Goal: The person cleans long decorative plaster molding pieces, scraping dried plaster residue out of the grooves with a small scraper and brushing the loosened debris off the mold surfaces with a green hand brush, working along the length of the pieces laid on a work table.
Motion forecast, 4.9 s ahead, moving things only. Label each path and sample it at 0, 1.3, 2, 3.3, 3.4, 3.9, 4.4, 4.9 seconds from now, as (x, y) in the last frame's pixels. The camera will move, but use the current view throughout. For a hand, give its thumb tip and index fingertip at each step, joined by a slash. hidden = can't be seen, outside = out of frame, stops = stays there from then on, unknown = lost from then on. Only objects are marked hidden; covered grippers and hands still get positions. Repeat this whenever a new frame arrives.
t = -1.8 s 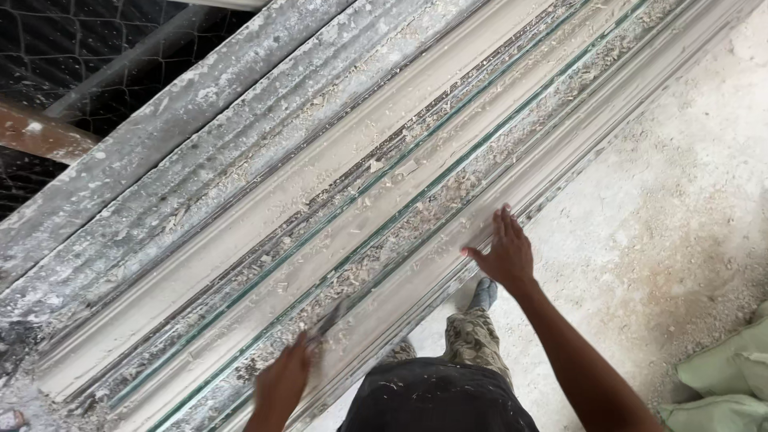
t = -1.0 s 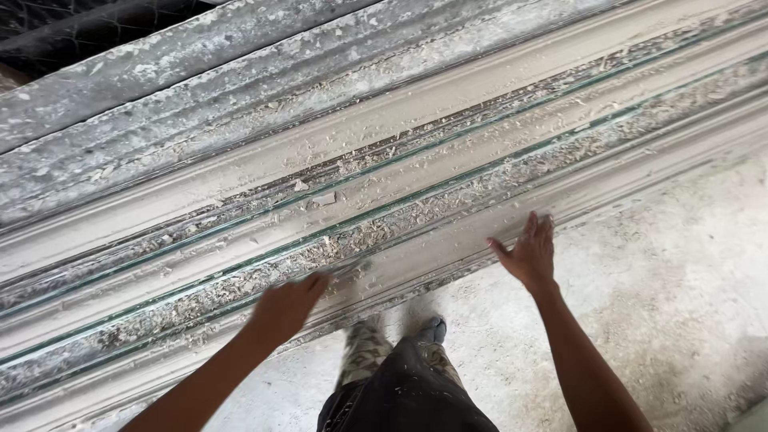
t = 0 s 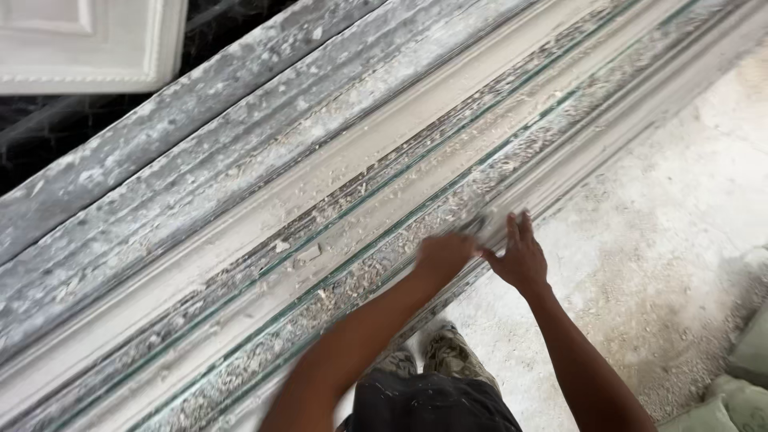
small metal scraper: (475, 227) (406, 253) (444, 225) (553, 148) (521, 172) (603, 115) (627, 107) (520, 171)
left hand: (463, 255)/(465, 250) (403, 266)/(393, 245) (433, 248)/(433, 231) (538, 162)/(547, 152) (502, 189)/(520, 175) (595, 133)/(593, 125) (618, 125)/(612, 125) (514, 187)/(507, 174)
right hand: (479, 253)/(514, 214) (548, 184)/(581, 147) (553, 188)/(587, 150) (572, 190)/(572, 167) (606, 153)/(615, 127) (618, 129)/(657, 89) (618, 127)/(665, 83) (619, 131)/(660, 96)

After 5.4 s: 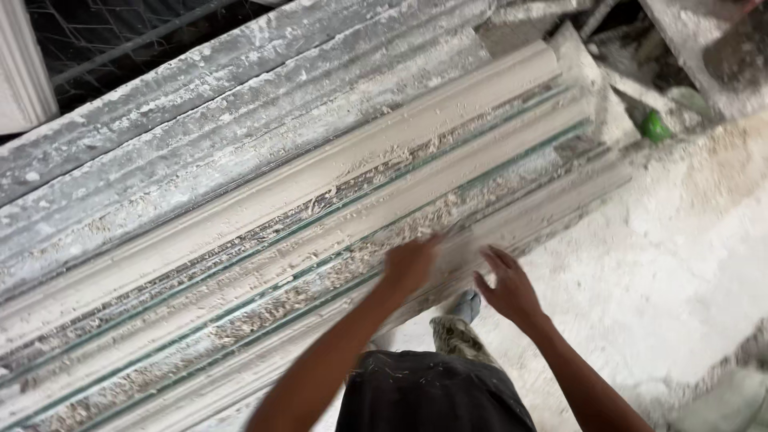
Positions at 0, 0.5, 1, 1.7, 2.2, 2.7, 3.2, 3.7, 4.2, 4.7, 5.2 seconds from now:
small metal scraper: (440, 239) (402, 251) (376, 275) (409, 261) (457, 244) (468, 237) (505, 217) (517, 212) (592, 174) (486, 213) (449, 225)
left hand: (425, 256)/(441, 236) (385, 262)/(392, 245) (345, 302)/(357, 282) (377, 286)/(391, 266) (438, 262)/(448, 248) (440, 256)/(451, 243) (471, 239)/(479, 228) (498, 234)/(500, 232) (580, 188)/(573, 184) (475, 222)/(472, 209) (443, 242)/(440, 233)
right hand: (476, 277)/(484, 249) (540, 207)/(594, 172) (541, 210)/(592, 176) (592, 184)/(578, 194) (602, 194)/(594, 196) (603, 198)/(587, 203) (602, 199)/(589, 206) (600, 199)/(588, 201) (590, 207)/(584, 209) (585, 210)/(579, 213) (591, 190)/(579, 196)

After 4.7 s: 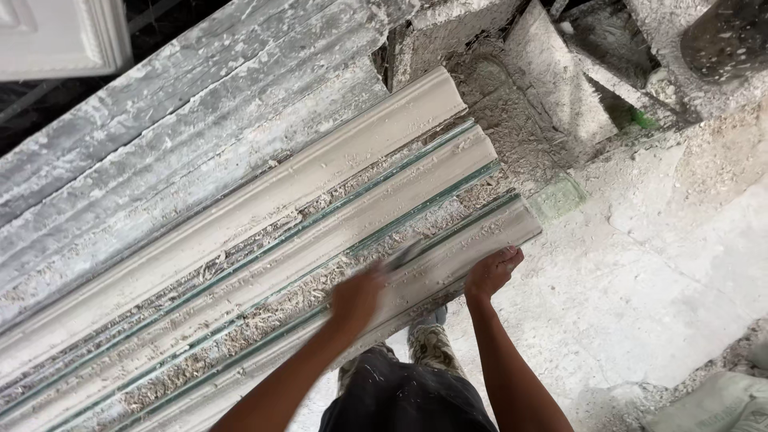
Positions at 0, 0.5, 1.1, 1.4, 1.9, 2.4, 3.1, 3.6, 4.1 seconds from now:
small metal scraper: (400, 258) (363, 270) outside outside outside outside outside outside outside
left hand: (385, 270)/(386, 253) (355, 291)/(357, 277) outside outside outside outside outside outside outside
right hand: (514, 245)/(515, 243) (522, 222)/(514, 224) (306, 388)/(325, 383) outside outside outside outside outside outside

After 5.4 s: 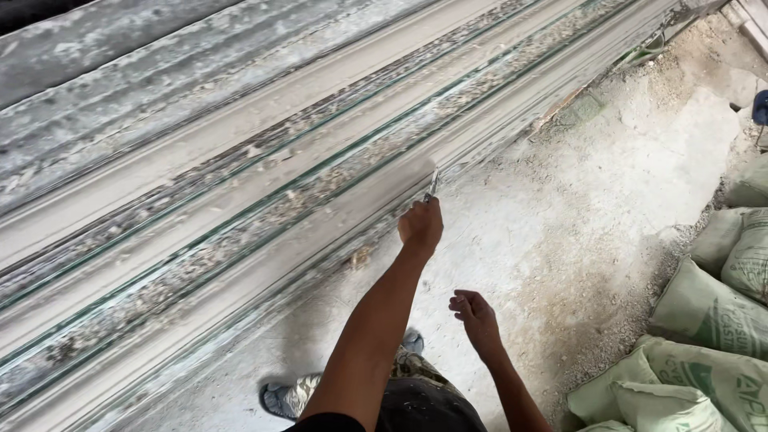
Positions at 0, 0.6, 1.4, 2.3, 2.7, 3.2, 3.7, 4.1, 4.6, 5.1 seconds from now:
small metal scraper: (432, 188) (478, 157) (499, 144) (490, 151) (467, 176) (478, 174) (487, 171) (496, 157) (538, 122) (530, 127)
left hand: (435, 203)/(431, 206) (479, 176)/(478, 175) (496, 165)/(493, 163) (485, 175)/(487, 166) (469, 195)/(467, 185) (485, 186)/(482, 176) (497, 178)/(485, 174) (509, 171)/(505, 165) (530, 146)/(525, 143) (534, 146)/(534, 135)
right hand: (461, 296)/(455, 293) (515, 239)/(509, 235) (558, 170)/(549, 169) (587, 122)/(585, 115) (556, 117)/(569, 98) (569, 112)/(577, 90) (559, 116)/(563, 88) (572, 112)/(569, 88) (575, 105)/(571, 84) (592, 123)/(590, 113)

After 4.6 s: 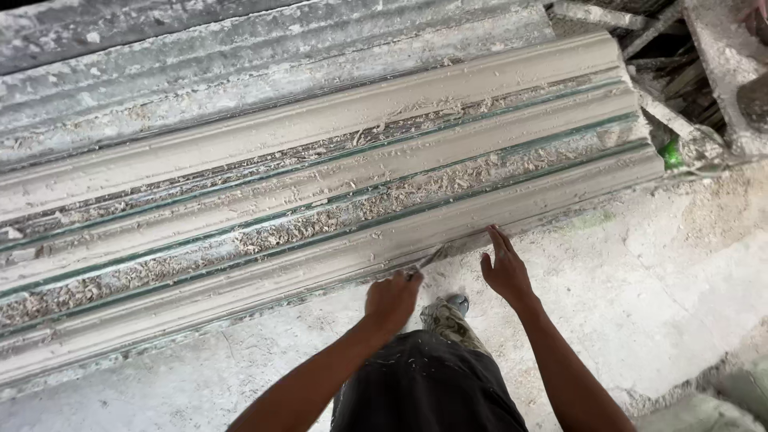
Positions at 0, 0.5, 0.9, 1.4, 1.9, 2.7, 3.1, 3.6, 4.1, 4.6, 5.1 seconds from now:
small metal scraper: (422, 263) (406, 268) (411, 264) (400, 255) (402, 265) (433, 239) (440, 240) (475, 233) (518, 220) (603, 203) (632, 182)
long plaster molding piece: (330, 262) (330, 262) (330, 262) (359, 250) (356, 232) (363, 241) (363, 242) (379, 240) stops
left hand: (394, 292)/(397, 282) (397, 294)/(408, 279) (401, 283)/(412, 271) (391, 291)/(395, 275) (392, 292)/(390, 271) (415, 252)/(417, 248) (428, 260)/(430, 242) (461, 255)/(461, 240) (511, 247)/(517, 236) (614, 220)/(608, 213) (623, 210)/(620, 206)
right hand: (485, 254)/(492, 225) (511, 275)/(519, 260) (547, 244)/(540, 250) (623, 164)/(608, 166) (616, 147)/(598, 151) (625, 158)/(610, 172) (613, 168)/(599, 174) (573, 239)/(550, 247) (591, 234)/(565, 235) (629, 212)/(601, 209) (633, 194)/(615, 193)

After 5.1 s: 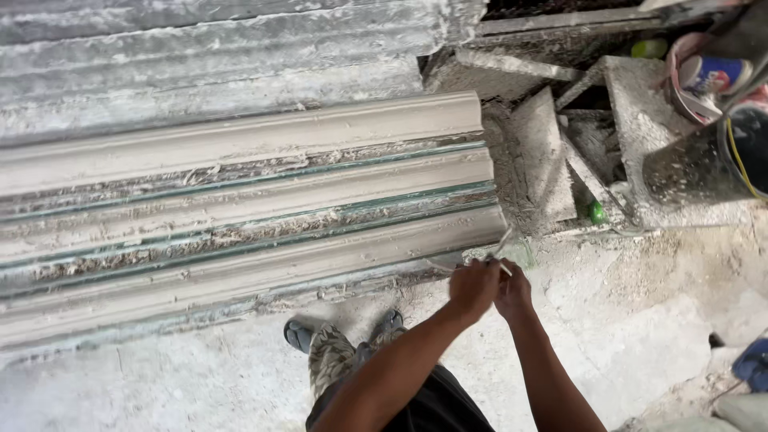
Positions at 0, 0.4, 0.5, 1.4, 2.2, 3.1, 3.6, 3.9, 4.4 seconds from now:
small metal scraper: (498, 248) (322, 296) (286, 312) (110, 415) outside outside outside outside outside
left hand: (485, 276)/(485, 271) (323, 327)/(310, 306) (295, 345)/(280, 328) outside/(113, 428) outside outside outside outside outside
right hand: (512, 256)/(502, 251) (447, 288)/(446, 282) (421, 300)/(416, 294) (245, 315)/(246, 300) outside outside outside outside outside

